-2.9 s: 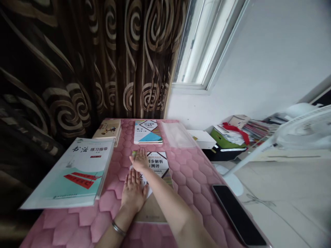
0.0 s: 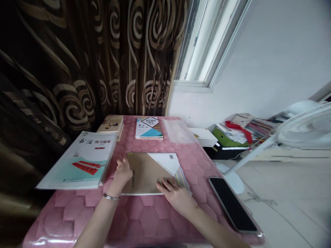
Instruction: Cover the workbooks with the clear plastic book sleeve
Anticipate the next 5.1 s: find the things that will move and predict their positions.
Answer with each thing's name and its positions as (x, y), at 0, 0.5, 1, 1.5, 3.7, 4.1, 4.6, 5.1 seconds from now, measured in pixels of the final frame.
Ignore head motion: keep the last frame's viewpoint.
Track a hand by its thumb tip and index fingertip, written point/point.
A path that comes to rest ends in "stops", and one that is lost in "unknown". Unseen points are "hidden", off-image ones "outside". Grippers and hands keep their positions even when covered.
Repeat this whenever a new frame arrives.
white and tan workbook: (153, 174) (154, 175) (155, 175) (155, 175) (158, 186) stops
clear plastic book sleeve: (153, 171) (155, 171) (155, 171) (150, 160) (151, 152) stops
left hand: (129, 169)/(127, 158) (146, 165)/(145, 156) (145, 162)/(143, 155) (120, 158)/(121, 157) (127, 180)/(127, 170) (145, 171)/(147, 161) (145, 173)/(146, 163) (131, 158)/(133, 164)

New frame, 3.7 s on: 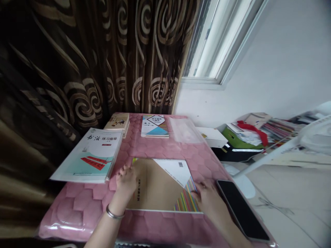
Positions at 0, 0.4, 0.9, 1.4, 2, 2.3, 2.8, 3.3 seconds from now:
clear plastic book sleeve: (161, 157) (161, 157) (161, 157) (161, 157) (161, 157) (159, 143) (147, 138) (140, 136)
left hand: (132, 176)/(132, 167) (150, 169)/(152, 159) (150, 171)/(151, 161) (137, 156)/(138, 161) (135, 153)/(134, 152) (138, 136)/(138, 137) (136, 151)/(134, 145) (136, 154)/(135, 147)
right hand: (193, 191)/(189, 185) (164, 213)/(157, 203) (164, 204)/(158, 206) (168, 164)/(169, 168) (146, 171)/(143, 160) (146, 170)/(145, 157) (145, 172)/(143, 159) (145, 172)/(141, 161)

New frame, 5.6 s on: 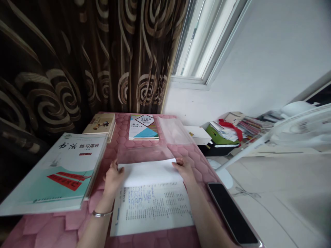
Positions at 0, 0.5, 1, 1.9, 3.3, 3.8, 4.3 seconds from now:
clear plastic book sleeve: (145, 154) (146, 154) (147, 155) (146, 156) (146, 155) (148, 149) (150, 146)
left hand: (122, 168)/(117, 160) (122, 169)/(121, 161) (134, 167)/(141, 160) (156, 170)/(159, 162) (159, 171)/(159, 163) (120, 165)/(115, 161) (120, 166)/(118, 171)

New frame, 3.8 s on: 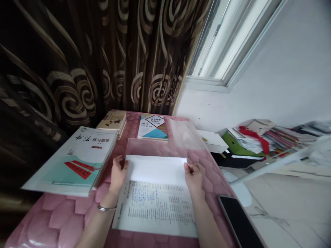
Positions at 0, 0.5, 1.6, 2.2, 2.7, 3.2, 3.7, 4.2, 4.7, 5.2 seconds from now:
left hand: (127, 161)/(123, 157) (127, 162)/(125, 167) (126, 161)/(124, 164) (126, 161)/(124, 168) (127, 160)/(125, 167) (128, 160)/(126, 166) (127, 160)/(125, 165) (127, 159)/(125, 165) (128, 159)/(123, 167) (129, 159)/(125, 168)

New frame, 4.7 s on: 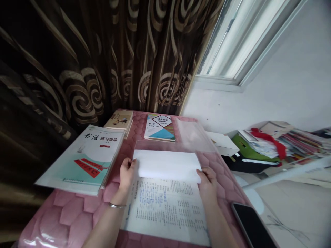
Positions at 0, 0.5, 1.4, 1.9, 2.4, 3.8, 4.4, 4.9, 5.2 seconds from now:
white and tan workbook: (166, 192) (165, 193) (165, 191) (166, 190) (166, 190) (164, 188) (166, 189) (166, 187) (166, 186)

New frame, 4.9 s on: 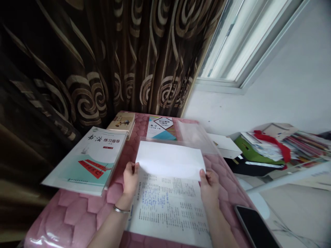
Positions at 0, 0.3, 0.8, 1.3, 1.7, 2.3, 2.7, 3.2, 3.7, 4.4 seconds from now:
clear plastic book sleeve: (171, 152) (170, 150) (168, 151) (167, 152) (167, 153) (166, 156) (165, 154) (165, 159) (163, 155) (164, 157)
left hand: (138, 163)/(136, 168) (138, 162)/(136, 168) (140, 161)/(137, 161) (141, 163)/(137, 155) (141, 162)/(136, 154) (141, 163)/(136, 157) stops
right hand: (201, 170)/(202, 177) (201, 170)/(201, 176) (201, 169)/(201, 175) (200, 167)/(199, 173) (202, 168)/(201, 173) (203, 168)/(203, 176) (201, 169)/(203, 176) (197, 167)/(196, 167) (201, 170)/(203, 171) (200, 167)/(200, 174)

